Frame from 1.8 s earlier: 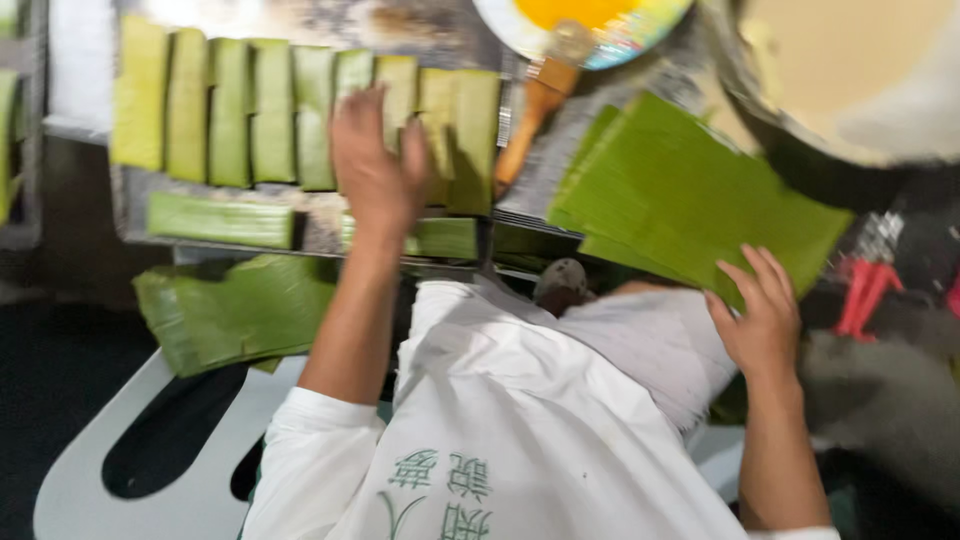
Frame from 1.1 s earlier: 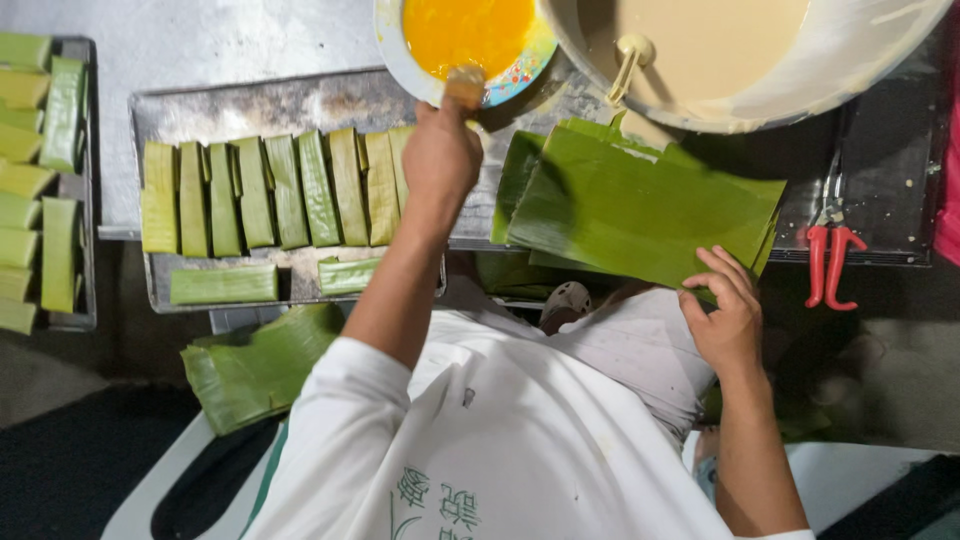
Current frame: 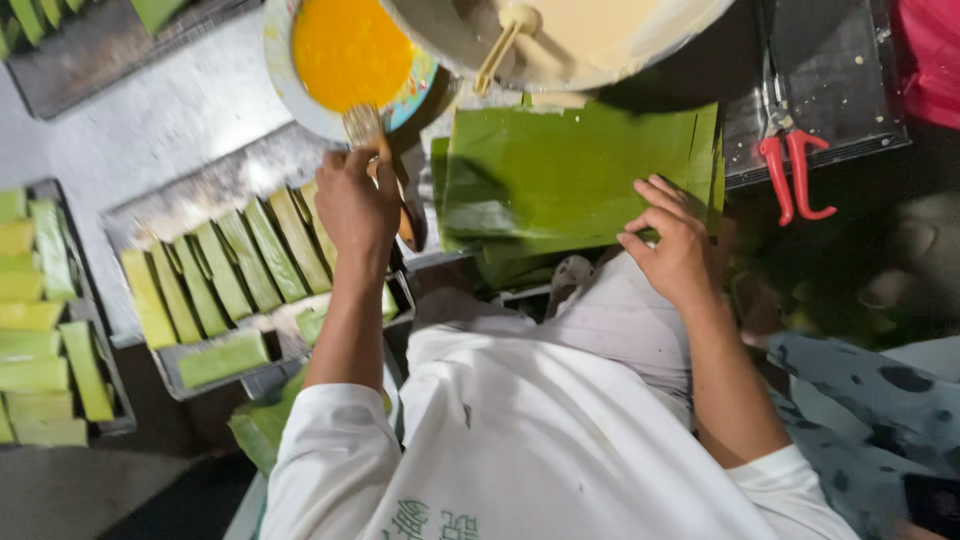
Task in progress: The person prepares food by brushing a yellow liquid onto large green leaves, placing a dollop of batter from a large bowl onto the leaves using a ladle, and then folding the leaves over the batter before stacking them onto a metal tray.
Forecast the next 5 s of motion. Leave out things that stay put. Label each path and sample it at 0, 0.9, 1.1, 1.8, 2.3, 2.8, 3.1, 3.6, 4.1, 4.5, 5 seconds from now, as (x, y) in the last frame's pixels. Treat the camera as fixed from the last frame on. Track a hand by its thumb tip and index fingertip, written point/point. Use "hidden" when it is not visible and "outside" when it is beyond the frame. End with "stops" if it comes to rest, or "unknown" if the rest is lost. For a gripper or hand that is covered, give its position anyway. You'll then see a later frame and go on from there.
wooden-handled pastry brush: (379, 165) (373, 187) stops
small cream ladle: (506, 45) (532, 91) (536, 163) (503, 72) stops
green banana leaf wrapper: (578, 172) (578, 172) (578, 172) (578, 172) (565, 196) (576, 203) (556, 206) (567, 205) (559, 206) (559, 211) (570, 210)
left hand: (383, 155)/(374, 143) (468, 90)/(469, 78) (468, 178)/(460, 166) (505, 146)/(503, 108) (482, 179)/(481, 167) (502, 206)/(508, 189) (618, 264)/(615, 187) (608, 258)/(570, 192) (496, 183)/(492, 168) (515, 189)/(501, 169) (535, 229)/(531, 184)
right hand: (624, 235)/(634, 231) (619, 256)/(626, 253) (621, 247)/(627, 244) (648, 255)/(648, 248) (652, 206)/(653, 190) (661, 217)/(652, 204) (646, 233)/(655, 195) (623, 242)/(618, 218) (620, 239)/(615, 225) (611, 241)/(604, 225) (611, 237)/(603, 221)

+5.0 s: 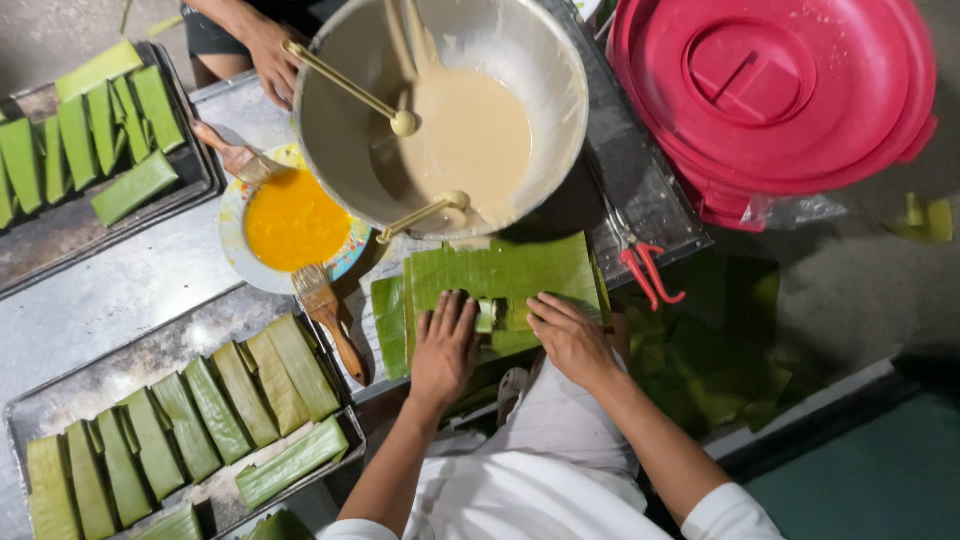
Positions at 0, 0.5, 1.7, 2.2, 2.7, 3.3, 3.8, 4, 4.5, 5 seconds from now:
wooden-handled pastry brush: (326, 315) (326, 315) (326, 315) (316, 289) (472, 327) (334, 288) stops
small cream ladle: (426, 213) (426, 213) (426, 213) (426, 213) (426, 213) (426, 213) (443, 205) (388, 165) (480, 289) (443, 203)
green banana leaf wrapper: (506, 315) (493, 322) (185, 344) (229, 317) stops
left hand: (478, 334)/(469, 297) (483, 337)/(475, 302) (271, 317)/(255, 297) (342, 316)/(320, 293) (479, 370)/(469, 335) (350, 324)/(341, 305) (409, 174)/(407, 175) (365, 156)/(367, 154) (437, 298)/(432, 292) (421, 229)/(431, 222)
right hand: (541, 332)/(532, 319) (524, 315)/(514, 301) (580, 361)/(589, 313) (561, 343)/(560, 326) (554, 336)/(555, 322) (557, 329)/(559, 326) (558, 339)/(558, 331) (557, 340)/(558, 333) (560, 333)/(564, 330) (568, 326)/(566, 322)

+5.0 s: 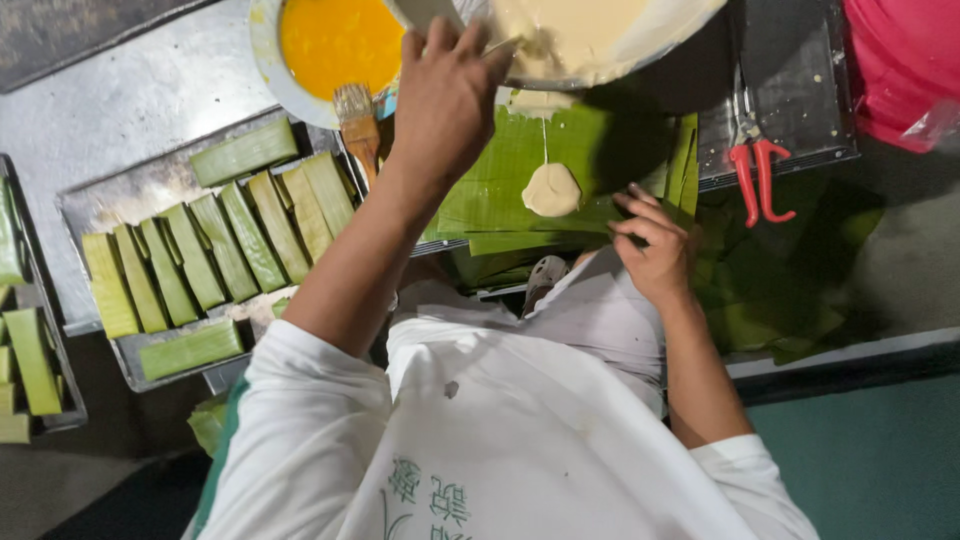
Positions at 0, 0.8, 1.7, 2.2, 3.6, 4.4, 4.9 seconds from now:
small cream ladle: (510, 46) (475, 56) stops
green banana leaf wrapper: (552, 172) (550, 164) (549, 170) (547, 170) (265, 167) (276, 168) (276, 168)
metal tray of leaf parcels: (222, 247) (222, 247) (222, 247) (222, 247) (222, 247) (222, 247) (235, 266)
left hand: (476, 79)/(489, 71) (484, 172)/(478, 130) (620, 241)/(608, 151) (562, 202)/(510, 146) (135, 191)/(92, 165) (72, 354)/(56, 357) (359, 305)/(364, 299)
right hand: (618, 233)/(617, 227) (620, 188)/(608, 125) (629, 185)/(626, 147) (603, 187)/(596, 165) (262, 169)/(254, 149) (306, 213)/(287, 196) (541, 221)/(548, 170)

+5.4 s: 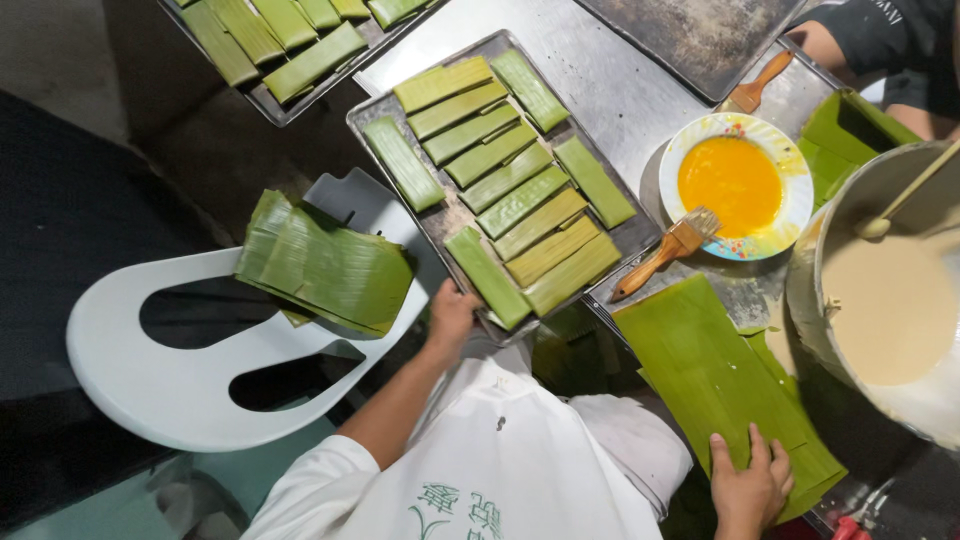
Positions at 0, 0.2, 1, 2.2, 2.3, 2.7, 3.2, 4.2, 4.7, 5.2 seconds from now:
metal tray of leaf parcels: (502, 187) (498, 187) (731, 70) (731, 70) (731, 70) (731, 70) (533, 147) (408, 103) outside outside
left hand: (478, 298)/(475, 285) (427, 276)/(434, 275) (379, 162)/(386, 193) unknown
right hand: (711, 438)/(752, 424) (714, 447)/(753, 439) (740, 448)/(789, 440) (721, 430)/(761, 419) (720, 430)/(761, 420) (707, 430)/(744, 418) (712, 440)/(755, 430) (710, 414)/(759, 402) unknown

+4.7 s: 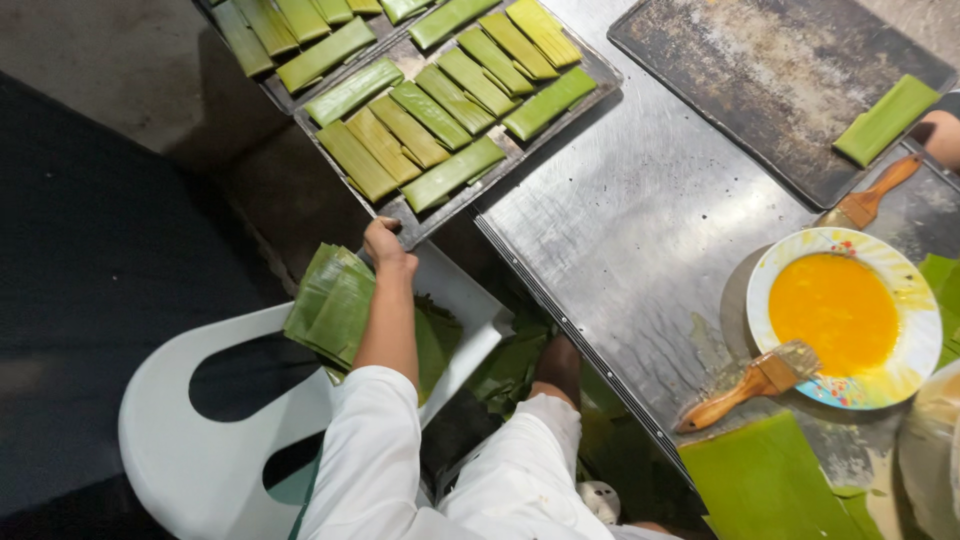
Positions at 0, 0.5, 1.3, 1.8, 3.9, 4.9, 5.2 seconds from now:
metal tray of leaf parcels: (454, 105) (440, 65) (505, 38) (508, 115) stops
left hand: (386, 219)/(388, 222) (342, 192)/(343, 195) (339, 149)/(352, 149) (381, 201)/(361, 201) (843, 533)/(784, 510) (623, 378)/(610, 351) (517, 345)/(501, 334)

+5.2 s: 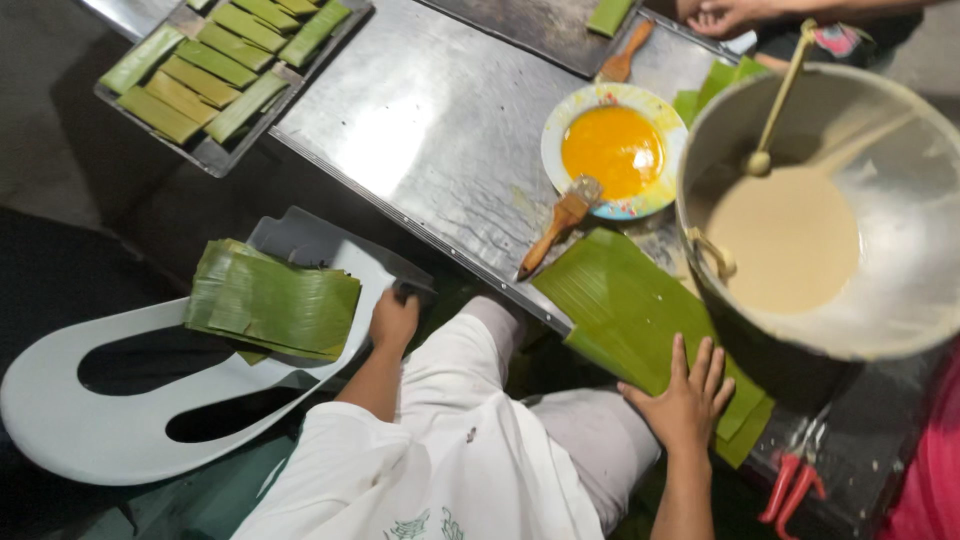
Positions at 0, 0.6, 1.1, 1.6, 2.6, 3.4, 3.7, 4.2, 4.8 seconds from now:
red-handled metal tongs: (799, 462) (780, 474) (764, 483) (391, 366) (370, 240) (321, 256) (311, 249) (307, 249) (326, 289)
stack of dark baking trays: hidden outside outside outside (424, 116) (372, 129) (363, 128) (359, 132) (383, 171)
left hand: (414, 298)/(400, 295) (423, 359)/(409, 351) (607, 439)/(623, 415) (426, 438)/(438, 438) (380, 286)/(378, 288) (336, 309)/(329, 306) (323, 300)/(318, 298) (306, 300)/(303, 297) (328, 338)/(328, 341)
right hand: (620, 388)/(678, 334) (661, 363)/(679, 336) (698, 430)/(703, 405) (422, 393)/(425, 356) (553, 396)/(549, 376) stops

